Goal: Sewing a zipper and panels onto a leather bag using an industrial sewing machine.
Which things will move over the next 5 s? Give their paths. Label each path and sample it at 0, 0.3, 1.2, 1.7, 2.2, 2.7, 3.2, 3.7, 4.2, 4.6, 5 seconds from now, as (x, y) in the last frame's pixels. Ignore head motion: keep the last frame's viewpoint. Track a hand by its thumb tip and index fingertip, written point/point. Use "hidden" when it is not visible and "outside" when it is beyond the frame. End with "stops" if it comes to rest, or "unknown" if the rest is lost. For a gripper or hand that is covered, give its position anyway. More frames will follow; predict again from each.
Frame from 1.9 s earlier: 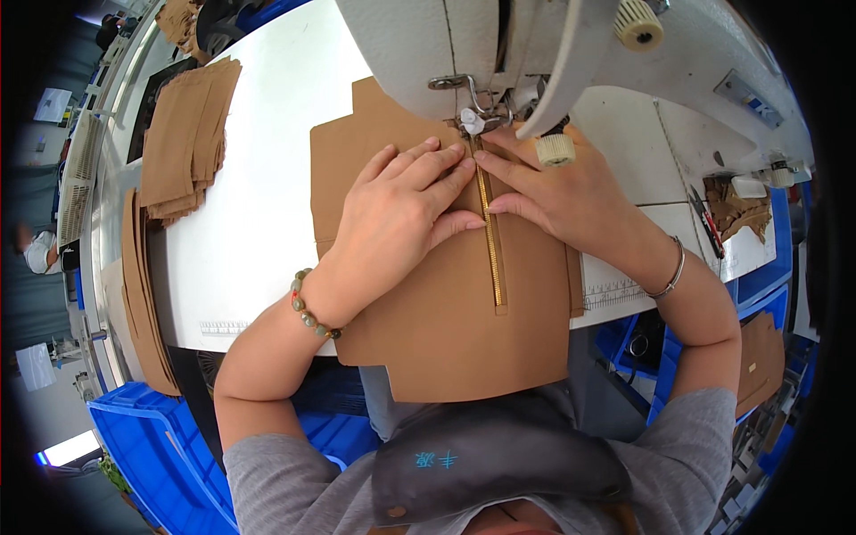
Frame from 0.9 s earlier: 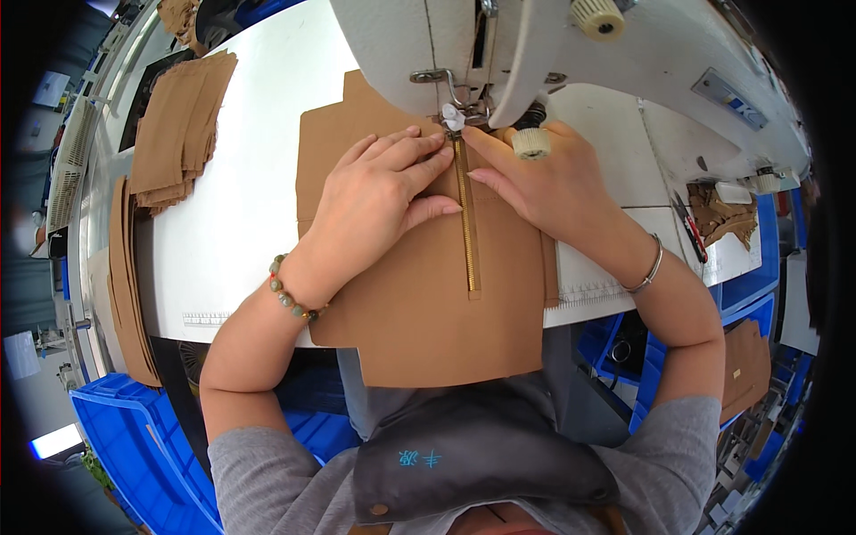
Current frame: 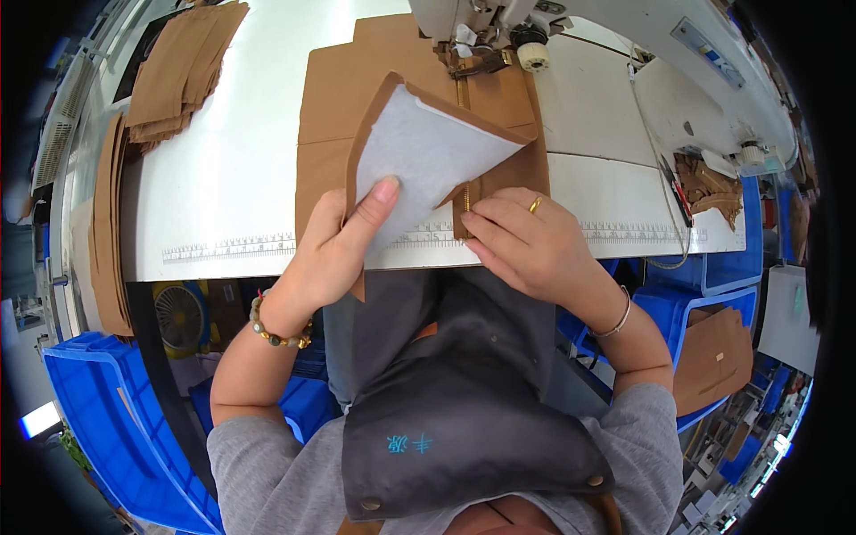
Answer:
brown leather bag panel with gold zipper: (421, 140) (419, 139) (425, 148) (425, 150) (428, 147) (425, 145) (422, 145) (422, 145) (422, 145) (422, 144) (426, 123)
left hand: (397, 184)/(398, 191) (399, 192)/(404, 205) (438, 281)/(456, 224) (464, 321)/(455, 229) (443, 261)/(454, 227) (446, 244)/(449, 145) (448, 248)/(450, 150) (448, 244)/(449, 149) (449, 245)/(451, 149) (449, 244)/(454, 147) (450, 215)/(455, 121)
right hand: (478, 245)/(476, 224) (481, 254)/(474, 231) (486, 276)/(475, 249) (522, 271)/(525, 255) (475, 266)/(477, 233) (479, 258)/(481, 224) (473, 214)/(468, 151) (473, 183)/(465, 155) (477, 182)/(474, 151) (482, 206)/(483, 161) (482, 195)/(479, 141)

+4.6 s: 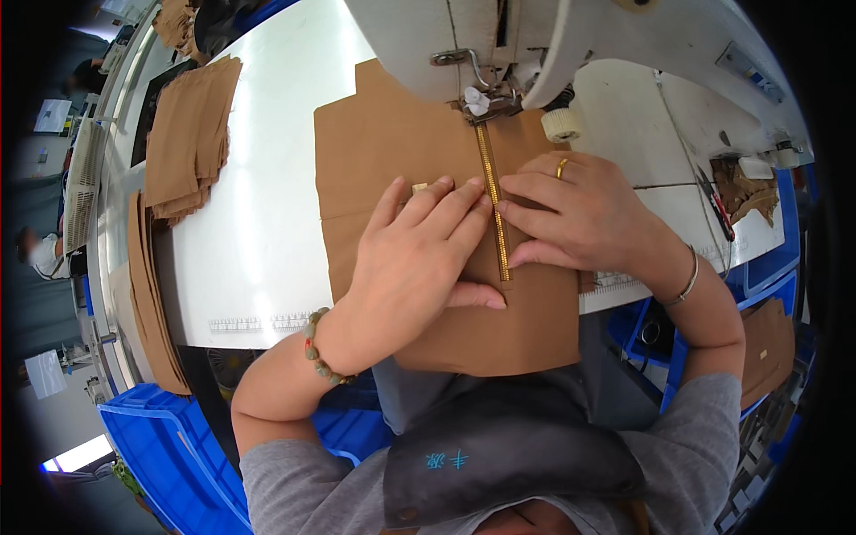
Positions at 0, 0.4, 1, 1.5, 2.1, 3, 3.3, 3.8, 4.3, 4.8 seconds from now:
brown leather bag panel with gold zipper: (448, 201) (449, 176) (446, 148) (446, 147) (443, 126) (433, 104) (429, 98) (427, 103) stops
left hand: (488, 300)/(482, 201) (486, 269)/(479, 170) (481, 232)/(466, 143) (479, 225)/(469, 151) (483, 234)/(471, 179) (481, 212)/(465, 141) (481, 206)/(465, 138) (489, 226)/(472, 154) (487, 211)/(469, 143) (487, 205)/(469, 137)
right hand: (518, 258)/(514, 211) (517, 246)/(508, 189) (507, 227)/(503, 180) (511, 233)/(507, 190) (514, 220)/(505, 178) (505, 202)/(497, 148) (507, 198)/(493, 139) (511, 188)/(499, 148) (504, 186)/(492, 137) unknown

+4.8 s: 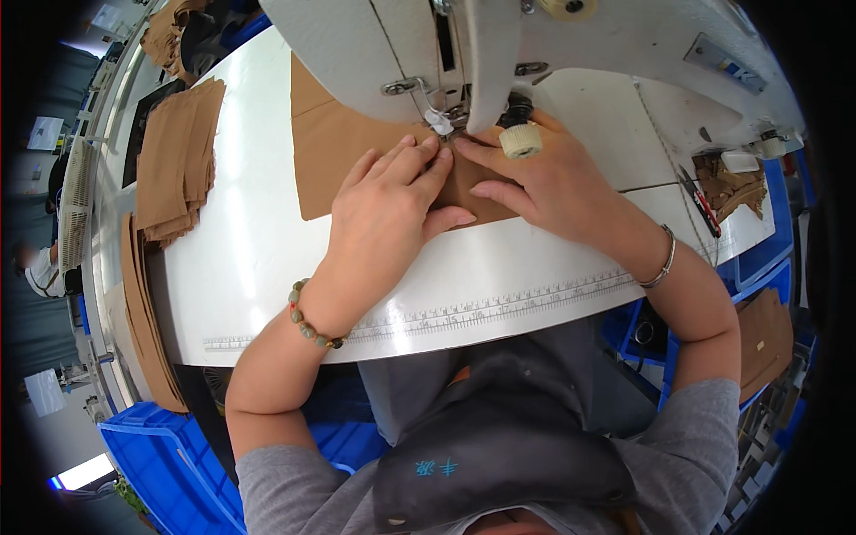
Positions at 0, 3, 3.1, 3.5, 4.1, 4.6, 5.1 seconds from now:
brown leather bag panel with gold zipper: (404, 123) (540, 126) (544, 123) (573, 135) (511, 135) (503, 139) (504, 129)
left hand: (465, 219)/(444, 153) (478, 162)/(497, 128) (486, 159)/(506, 124) (511, 190)/(543, 140) (416, 203)/(450, 160) (416, 219)/(450, 175) (407, 175)/(406, 143)

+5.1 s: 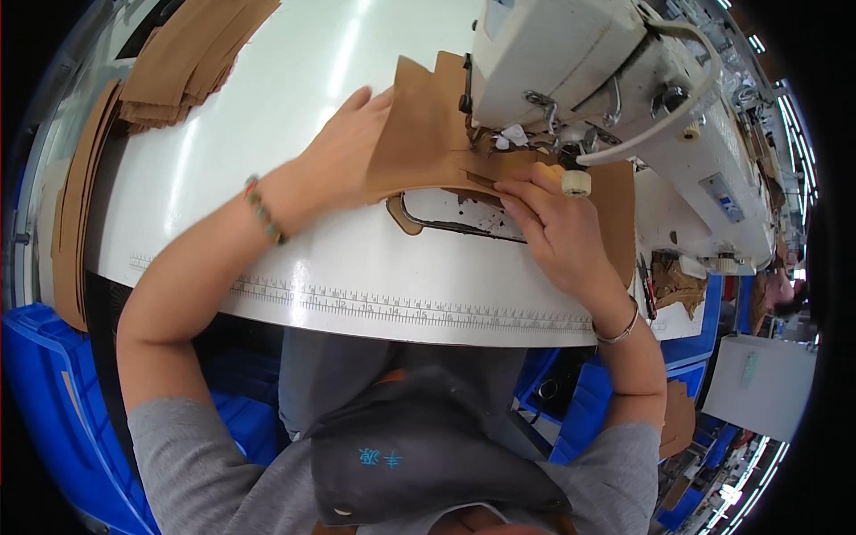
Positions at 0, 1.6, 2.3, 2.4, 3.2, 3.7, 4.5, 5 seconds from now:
brown leather bag panel with gold zipper: (522, 167) (523, 174) (522, 172) (524, 172) (517, 170) (515, 167) (534, 169) (542, 177)
left hand: (416, 168)/(429, 139) (446, 206)/(462, 174) (457, 205)/(470, 167) (457, 206)/(469, 169) (464, 204)/(471, 173) (465, 201)/(470, 170) (460, 207)/(473, 166) (447, 205)/(456, 167)
right hand: (510, 203)/(502, 189) (476, 265)/(498, 180) (718, 244)/(717, 209) (777, 242)/(769, 218) (782, 252)/(772, 251) (776, 259)/(767, 254) (728, 268)/(722, 246) (485, 192)/(492, 179)

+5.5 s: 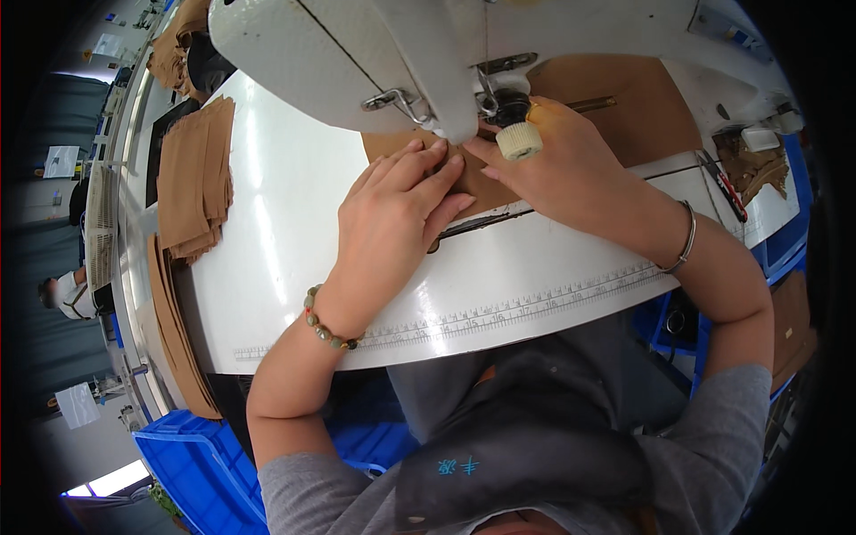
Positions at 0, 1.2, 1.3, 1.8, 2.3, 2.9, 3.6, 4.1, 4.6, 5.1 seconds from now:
brown leather bag panel with gold zipper: (538, 120) (540, 114) (542, 112) (549, 105) (552, 205) (529, 229) (535, 230) (532, 229) (531, 227) (532, 221)
left hand: (463, 199)/(454, 161) (456, 185)/(448, 156) (457, 187)/(448, 158) (451, 181)/(441, 155) (441, 212)/(430, 168) (467, 228)/(447, 159) (485, 235)/(461, 161) (483, 231)/(460, 162) (484, 233)/(462, 164) (482, 225)/(460, 160)
right hand: (501, 163)/(495, 155) (493, 155)/(477, 135) (490, 158)/(474, 137) (491, 162)/(493, 150) (503, 222)/(491, 168) (505, 250)/(489, 165) (513, 250)/(492, 166) (516, 244)/(510, 155) (513, 257)/(487, 163) (513, 258)/(492, 174)

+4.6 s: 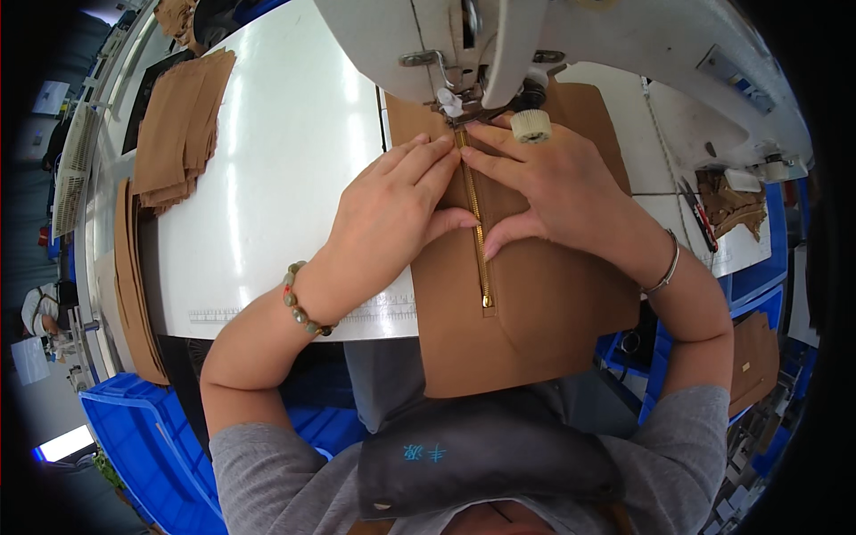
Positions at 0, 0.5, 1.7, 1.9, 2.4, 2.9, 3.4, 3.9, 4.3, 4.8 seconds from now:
brown leather bag panel with gold zipper: (511, 222) (513, 216) (517, 221) (521, 212) (541, 196) (534, 187) (533, 201) (514, 218) (514, 216) (511, 223)
left hand: (464, 221)/(454, 151) (463, 213)/(453, 147) (453, 329)/(468, 304) (474, 328)/(471, 310) (479, 330)/(481, 307) (487, 335)/(481, 311) (481, 338)/(481, 307) (458, 364)/(473, 331) (394, 295)/(406, 268) (448, 284)/(453, 210)
right hand: (490, 248)/(479, 154) (489, 249)/(482, 165) (552, 361)/(511, 322) (662, 211)/(642, 176) (613, 271)/(603, 241) (609, 207)/(601, 178) (618, 177)/(608, 149) (493, 341)/(478, 304) (483, 356)/(480, 306) (490, 272)/(488, 211)

